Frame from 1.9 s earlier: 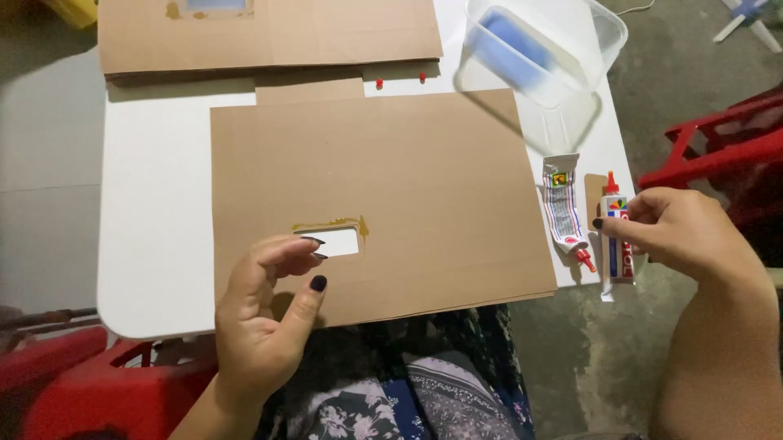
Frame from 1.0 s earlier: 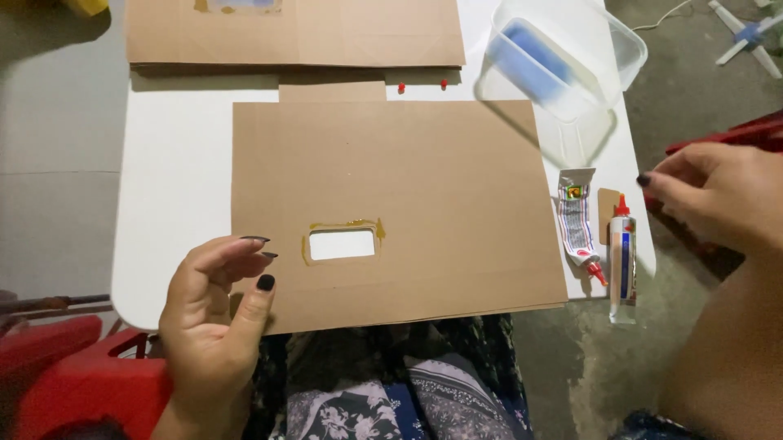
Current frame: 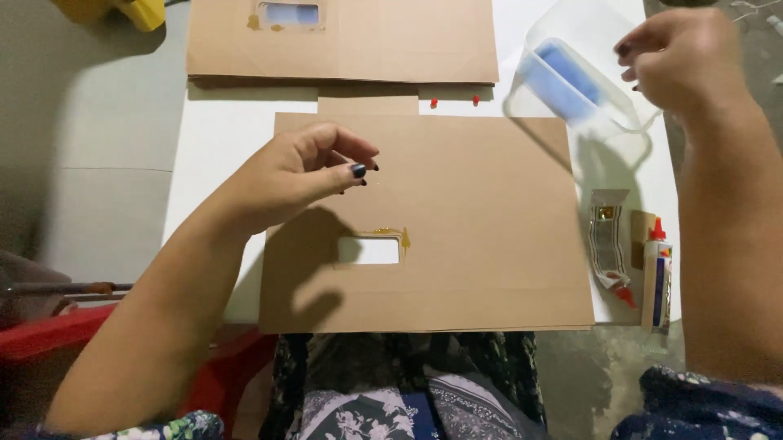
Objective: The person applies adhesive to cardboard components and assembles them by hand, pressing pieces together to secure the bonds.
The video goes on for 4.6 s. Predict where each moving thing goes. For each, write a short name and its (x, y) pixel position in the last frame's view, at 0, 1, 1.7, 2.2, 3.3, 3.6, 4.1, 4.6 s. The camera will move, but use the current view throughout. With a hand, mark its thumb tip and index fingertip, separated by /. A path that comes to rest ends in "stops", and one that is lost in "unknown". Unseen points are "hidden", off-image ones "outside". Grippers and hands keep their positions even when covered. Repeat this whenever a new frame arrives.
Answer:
small clear plastic film: (614, 81) (385, 237) (375, 248) (376, 246) (368, 248) stops
left hand: (354, 174)/(373, 156) (351, 218)/(355, 214) (350, 224)/(347, 224) (351, 223)/(346, 220) (322, 305)/(325, 262) (326, 307)/(328, 263) (332, 312)/(333, 266) (336, 317)/(333, 252)
right hand: (654, 61)/(616, 54) (416, 228)/(410, 213) (409, 235)/(402, 227) (407, 230)/(404, 221) (406, 320)/(408, 262) stops

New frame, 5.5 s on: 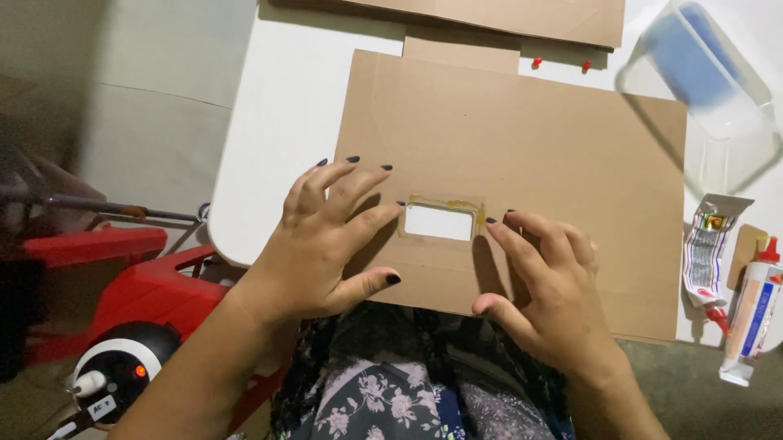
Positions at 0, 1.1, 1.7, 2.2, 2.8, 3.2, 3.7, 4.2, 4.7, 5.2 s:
left hand: (397, 275)/(396, 212) (398, 228)/(399, 201) (396, 216)/(395, 202) (400, 213)/(396, 203) (398, 214)/(395, 204) (397, 213)/(394, 203) (393, 209)/(398, 161) (411, 264)/(396, 156) (394, 312)/(392, 166) (362, 213)/(329, 151)
right hand: (474, 305)/(494, 227) (458, 288)/(484, 216) (404, 288)/(420, 203) (418, 286)/(437, 207) (437, 282)/(451, 204) (474, 282)/(486, 209) (492, 288)/(531, 205) (477, 315)/(528, 212) (491, 342)/(523, 222) (603, 297)/(676, 253)

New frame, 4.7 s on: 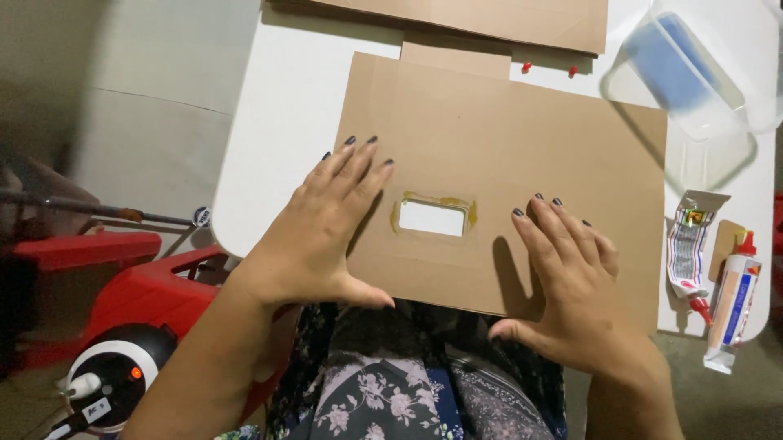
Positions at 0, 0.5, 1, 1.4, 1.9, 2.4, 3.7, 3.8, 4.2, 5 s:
brown cardboard sheet with glued window cutout: (498, 191) (498, 191) (500, 191) (497, 191) (488, 199) (481, 184) (480, 191) (480, 191) (481, 190) (495, 185)
left hand: (393, 306)/(391, 165) (363, 209)/(329, 151) (357, 208)/(329, 147) (340, 205)/(323, 152) (348, 212)/(353, 175) (347, 229)/(358, 182) (358, 223)/(370, 203) (355, 221)/(359, 202) (360, 207)/(346, 171) (223, 157)/(188, 121)
right hand: (487, 335)/(516, 218) (593, 290)/(661, 247) (588, 286)/(685, 234) (596, 284)/(701, 226) (618, 324)/(623, 301) (496, 306)/(505, 277) (495, 304)/(498, 286) (494, 305)/(499, 285) (494, 307)/(500, 286) (494, 314)/(511, 271)

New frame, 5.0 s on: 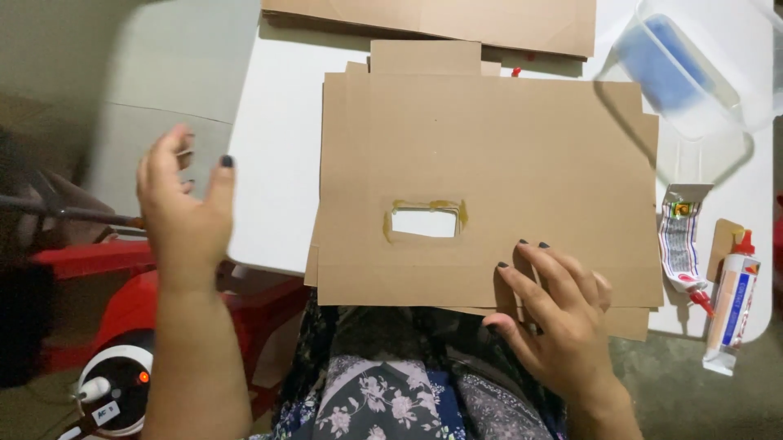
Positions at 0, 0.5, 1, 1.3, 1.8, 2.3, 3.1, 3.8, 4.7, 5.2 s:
left hand: (223, 166)/(190, 133) (227, 218)/(240, 209) (306, 192)/(294, 167) (364, 204)/(325, 143) (382, 207)/(353, 145) (391, 218)/(354, 144) (401, 202)/(351, 148) (393, 196)/(353, 154) (380, 190)/(353, 143) (337, 167)/(323, 130)
right hand: (488, 316)/(505, 273) (488, 316)/(504, 273) (508, 290)/(505, 278) (500, 277)/(515, 216) (456, 292)/(466, 230) (462, 307)/(470, 249) (460, 306)/(469, 248) (423, 278)/(435, 211) (461, 278)/(470, 211) (493, 320)/(515, 239)

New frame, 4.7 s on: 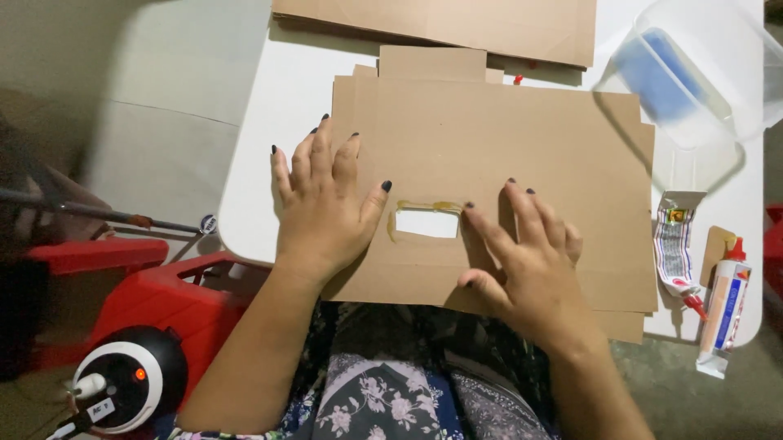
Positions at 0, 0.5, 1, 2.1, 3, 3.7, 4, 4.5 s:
brown cardboard sheet with glued window cutout: (488, 192) (488, 192) (488, 192) (516, 135) outside outside stops
small clear plastic film: (427, 222) (427, 222) (427, 222) (420, 186) outside stops
left hand: (382, 189)/(356, 143) (340, 166)/(327, 130) (343, 169)/(331, 132) (289, 140)/(302, 108) (369, 197)/(364, 168) (375, 210)/(376, 160) stops
right hand: (460, 276)/(469, 211) (491, 318)/(513, 240) (582, 291)/(639, 255) (682, 249)/(699, 224) outside (770, 196)/(779, 221) (744, 298)/(757, 294) (713, 289)/(740, 289)

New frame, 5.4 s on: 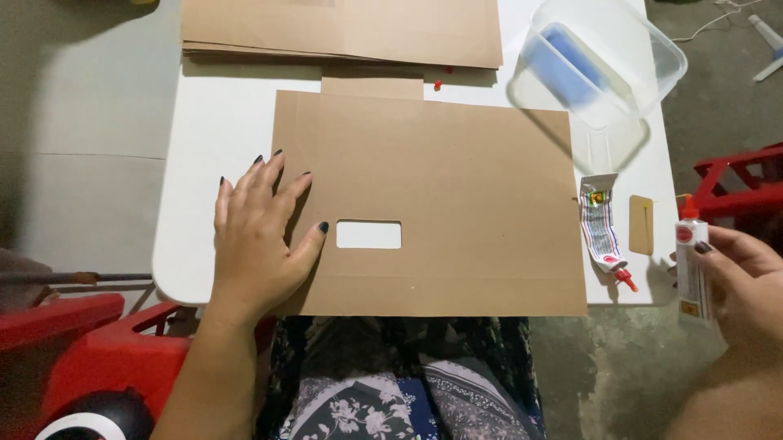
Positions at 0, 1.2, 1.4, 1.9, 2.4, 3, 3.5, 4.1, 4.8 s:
full glue tube with red nozzle: (694, 263) (463, 233) (449, 237) (509, 268) (480, 228) (418, 230) (416, 233) (417, 224) (420, 254)
left hand: (317, 228)/(309, 179) (456, 268)/(462, 235) (460, 279)/(459, 243) (403, 282)/(401, 259) (301, 224)/(291, 178) stops
right hand: (699, 250)/(693, 225) (487, 237)/(482, 200) (468, 236)/(481, 204) (488, 289)/(505, 245) (457, 236)/(449, 206) (378, 256)/(382, 216) (376, 253)/(380, 216) (379, 242)/(385, 206) (386, 270)/(387, 233)

